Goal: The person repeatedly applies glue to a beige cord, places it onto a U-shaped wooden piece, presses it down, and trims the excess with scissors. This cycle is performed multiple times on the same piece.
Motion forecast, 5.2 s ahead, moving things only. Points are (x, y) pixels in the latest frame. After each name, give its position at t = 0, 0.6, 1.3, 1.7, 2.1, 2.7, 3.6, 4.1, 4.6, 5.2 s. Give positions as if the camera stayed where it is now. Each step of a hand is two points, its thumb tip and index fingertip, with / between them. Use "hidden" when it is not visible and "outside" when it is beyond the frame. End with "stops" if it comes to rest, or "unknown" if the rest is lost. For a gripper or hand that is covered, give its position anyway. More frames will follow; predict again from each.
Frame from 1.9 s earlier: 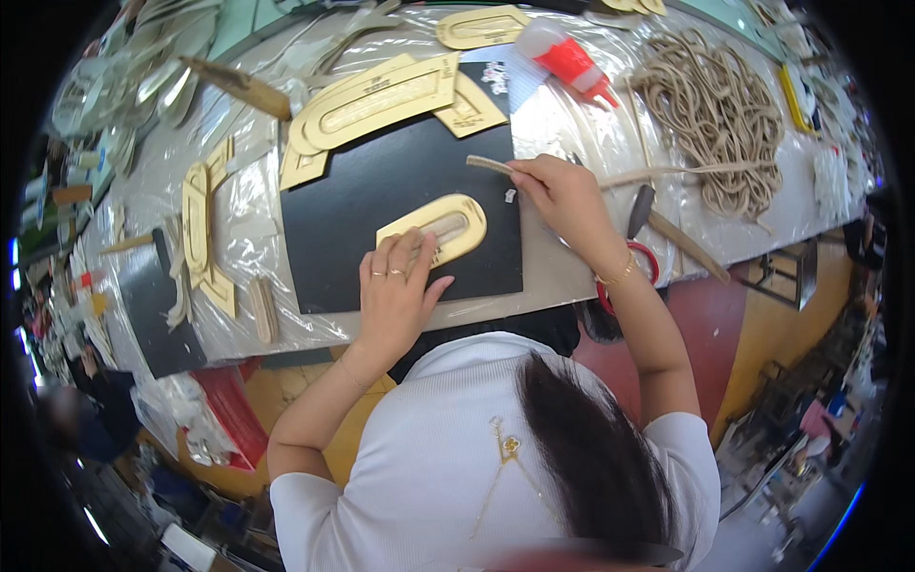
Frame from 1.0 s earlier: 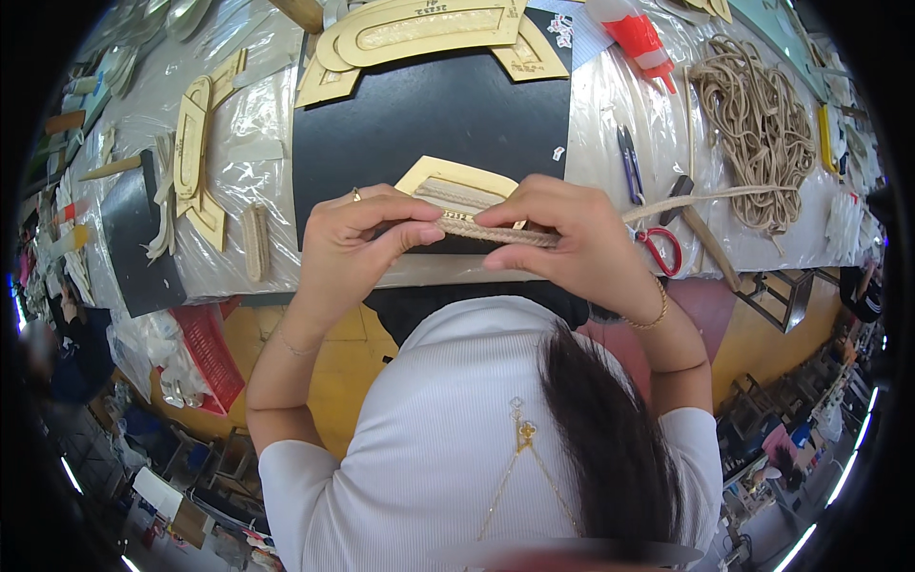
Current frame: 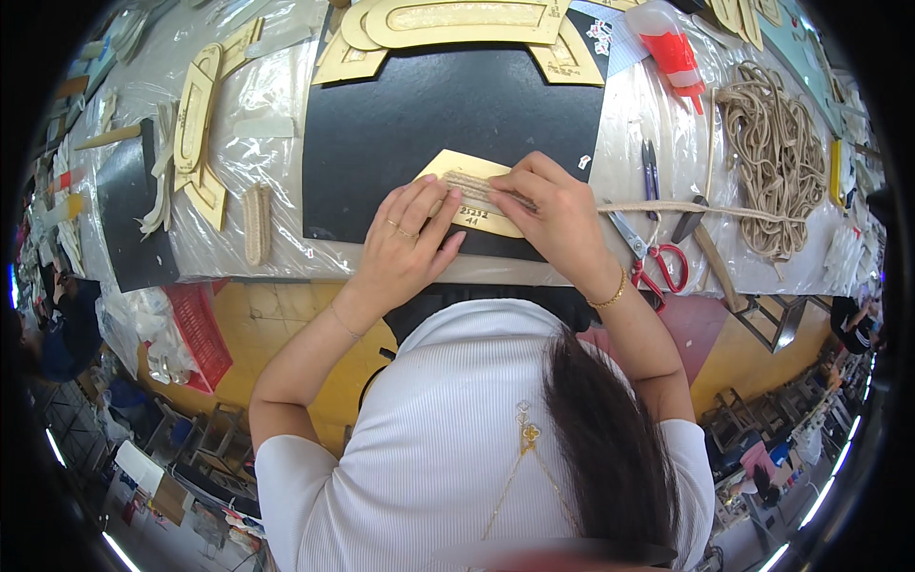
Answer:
yellow U-shaped wooden template: (472, 193) (477, 192) (471, 191) (472, 195) (504, 232) (500, 232) (509, 224) (515, 216) (515, 194) (520, 187)
long beige cord: (522, 203) (529, 202) (550, 202) (557, 202) (563, 180) (558, 180) (549, 169) (546, 177) (557, 174) (559, 184)
left hand: (454, 235)/(459, 194) (461, 220)/(475, 181) (498, 235)/(508, 191) (500, 233)/(516, 191) (508, 234)/(523, 194) (489, 236)/(509, 199) (484, 242)/(497, 193) (504, 239)/(508, 194) (497, 219)/(499, 182) (507, 216)/(501, 187)
right hand: (493, 197)/(497, 187) (521, 205)/(512, 192) (552, 213)/(527, 192) (553, 217)/(535, 195) (554, 202)/(530, 179) (542, 198)/(540, 187) (519, 180)/(515, 174) (515, 184)/(519, 179) (518, 180)/(515, 168) (545, 197)/(526, 172)

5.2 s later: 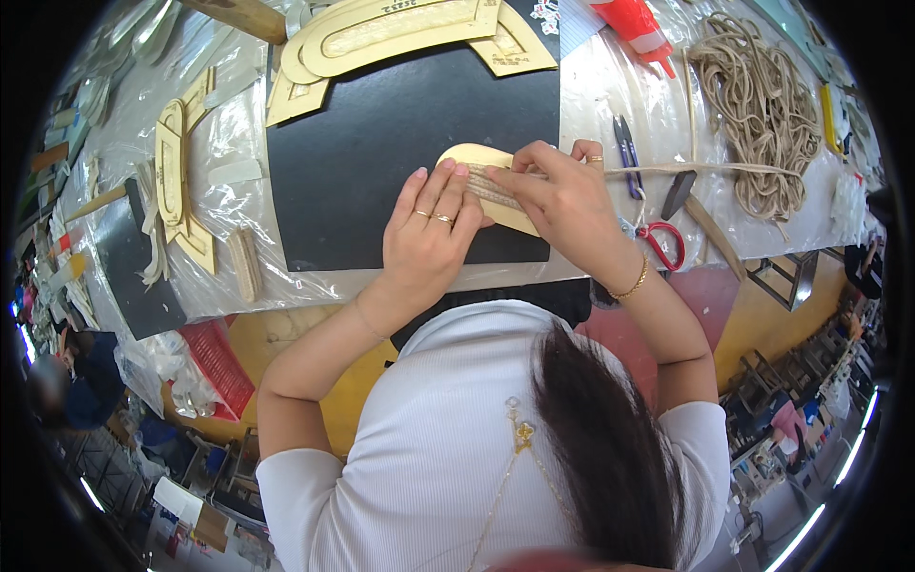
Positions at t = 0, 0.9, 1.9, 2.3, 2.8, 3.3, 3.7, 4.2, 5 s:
yellow U-shaped wooden template: (489, 189) (431, 188) (426, 189) (428, 185) (491, 194) (488, 177) (491, 175) stops
long beige cord: (529, 179) (490, 167) (504, 174) (507, 165) (584, 145) stops
wooden-handled hammer: (703, 222) (703, 222) (703, 222) (703, 222) (703, 222) (713, 218) (605, 217) (575, 216) (531, 262)
left hand: (482, 219)/(469, 191) (435, 225)/(421, 173) (417, 220)/(437, 174) (437, 219)/(449, 170) (442, 234)/(428, 152) (467, 221)/(437, 157) (472, 220)/(445, 154) (476, 218)/(444, 152) (460, 219)/(435, 166)
right hand: (517, 194)/(492, 173) (462, 197)/(429, 185) (504, 189)/(462, 178) (514, 188)/(473, 175) (705, 235)/(716, 209) (699, 231)/(704, 209) (588, 213)/(571, 167) (563, 218)/(536, 176) (514, 250)/(481, 225)

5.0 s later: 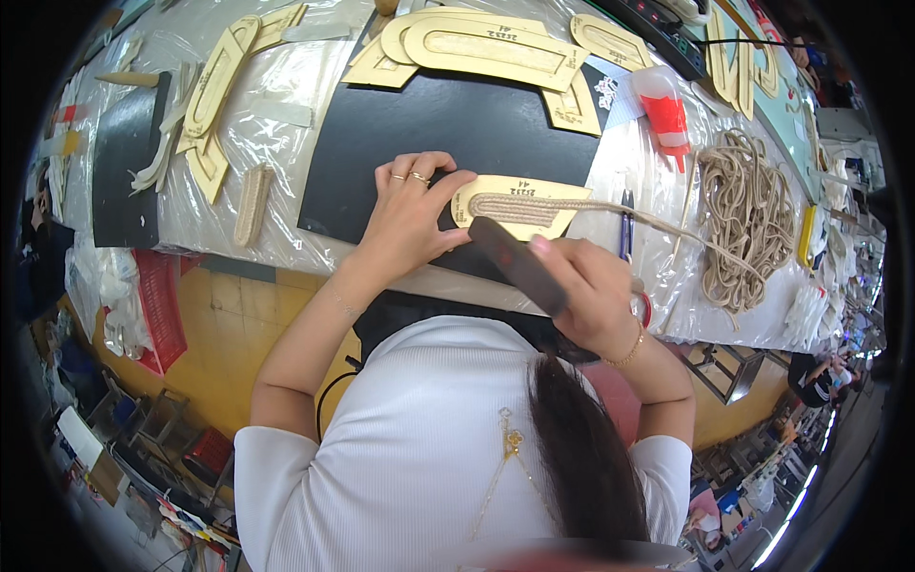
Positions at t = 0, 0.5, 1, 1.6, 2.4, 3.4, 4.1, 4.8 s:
yellow U-shaped wooden template: (518, 207) (514, 205) (518, 207) (523, 209) (535, 212) (544, 216) (536, 211) (533, 209)
wooden-handled hammer: (550, 279) (537, 240) (542, 226) (582, 243) (591, 256) (675, 284) stops
red-handled scissors: (642, 306) (642, 306) (642, 306) (642, 306) (642, 306) (642, 306) (629, 304) (585, 295)
left hand: (471, 235)/(469, 181) (467, 232)/(471, 178) (474, 233)/(467, 177) (465, 231)/(463, 181) (485, 231)/(486, 182) (490, 226)/(492, 186) (487, 224)/(481, 186) (492, 225)/(485, 190)
right hand: (528, 270)/(522, 236) (521, 247)/(504, 199) (530, 234)/(512, 185) (565, 249)/(555, 201) (562, 253)/(559, 208) (659, 286)/(670, 265) (613, 328)/(624, 300) (563, 314)/(586, 296)

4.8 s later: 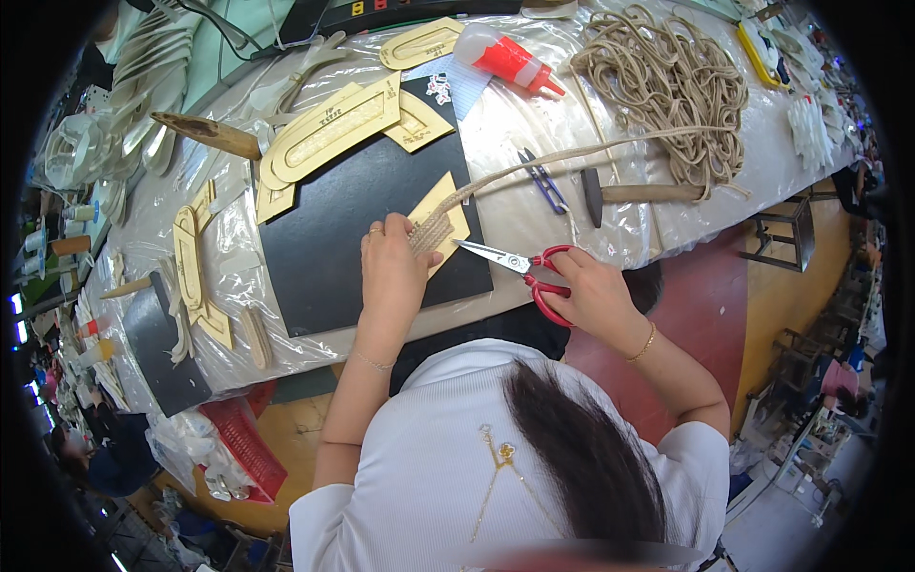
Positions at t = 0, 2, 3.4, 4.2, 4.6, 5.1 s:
yellow U-shaped wooden template: (432, 229) (421, 245) stops
red-handled scissors: (526, 269) (556, 272) (524, 247) stops
glue bottle with red label: (505, 59) (505, 59) (556, 64) (585, 88) (571, 80) (536, 78)
coiled beige cord piece: hidden (489, 268) (404, 222) (407, 234) (415, 241) (329, 277)
left hand: (433, 256)/(408, 233) (501, 242)/(494, 232) (438, 237)/(409, 179) (452, 249)/(416, 187) (459, 259)/(427, 197) (368, 287)/(334, 249)
right hand: (542, 293)/(554, 265) (520, 308)/(544, 304) (673, 140)/(512, 30) (717, 221)/(533, 26) (683, 164)/(526, 20) (587, 96)/(537, 26)

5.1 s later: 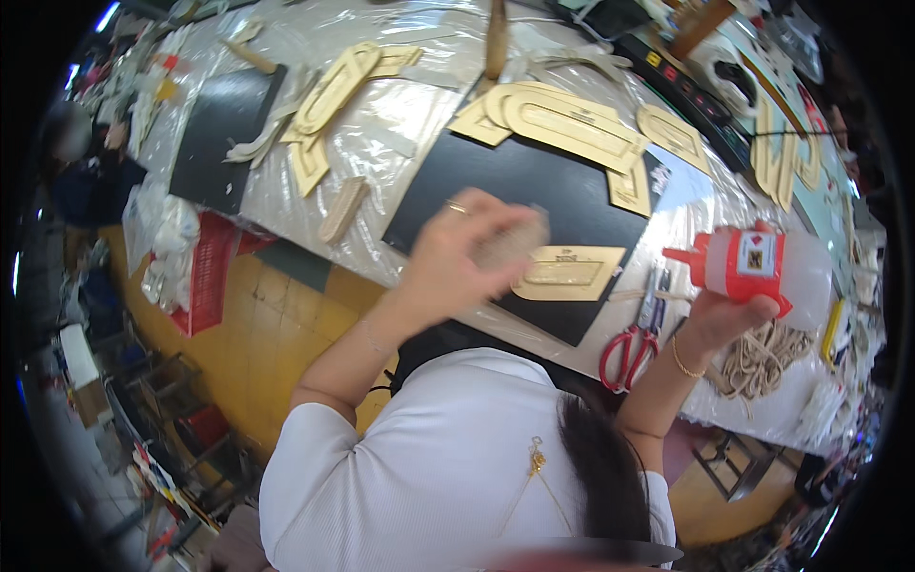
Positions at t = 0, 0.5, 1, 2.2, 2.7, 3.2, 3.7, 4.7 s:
yellow U-shaped wooden template: (565, 273) (565, 273) (565, 273) (565, 273) (565, 273) (565, 273) (565, 273) (542, 273)
glue bottle with red label: (751, 266) (729, 275) (656, 292) (728, 238) (707, 211) (706, 224) stops
coiled beige cord piece: (510, 242) (345, 199) (347, 207) stops
pale fabric backing strip: (389, 140) (389, 140) (389, 140) (389, 140) (389, 139) (565, 276) (652, 290) (622, 277)
left hand: (515, 272)/(522, 220) (357, 199)/(335, 175) (504, 303)/(511, 242) (397, 148)/(388, 128) (367, 124)/(356, 126) (541, 268)/(540, 258) (552, 252)/(585, 254) (499, 288)/(507, 257)
right hand: (770, 311)/(764, 223) (736, 305)/(730, 240) (624, 303)/(655, 267) (728, 218)/(742, 213) (690, 207)/(727, 190) (566, 280)/(571, 236) (638, 279)/(644, 263) (625, 287)/(650, 244)

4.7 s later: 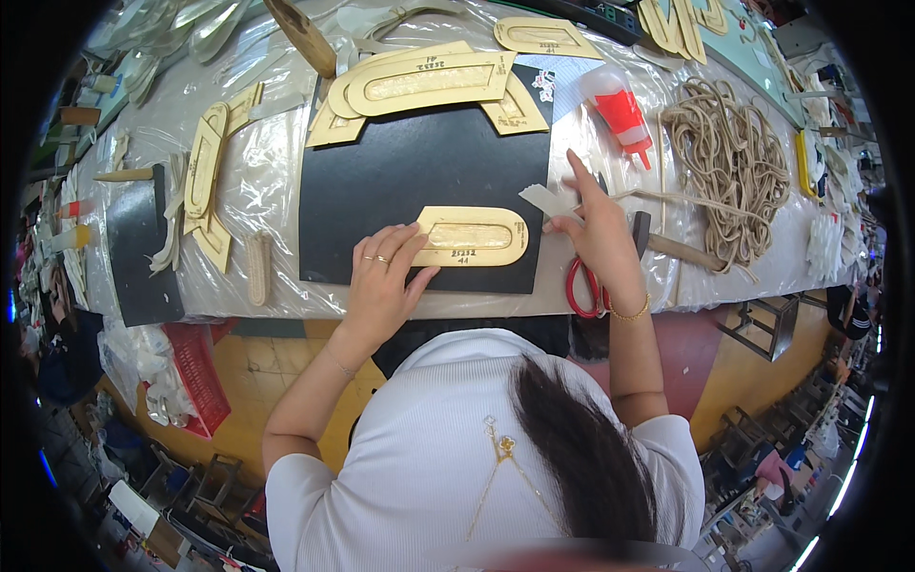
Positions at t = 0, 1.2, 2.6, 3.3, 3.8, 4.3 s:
red-handled scissors: (583, 276) (583, 276) (583, 276) (583, 276) (583, 276) (611, 250)
pale fabric backing strip: (549, 203) (459, 240) (471, 238) (470, 239) (476, 237) (485, 226)
left hand: (432, 270)/(422, 238) (434, 275)/(444, 242) (428, 275)/(436, 233) (429, 275)/(436, 233) (461, 287)/(448, 225) (494, 274)/(493, 215)
right hand: (559, 211)/(565, 157) (460, 236)/(479, 239) (509, 240)/(515, 219) (508, 237)/(516, 211) (522, 255)/(516, 221) (586, 266)/(599, 241)

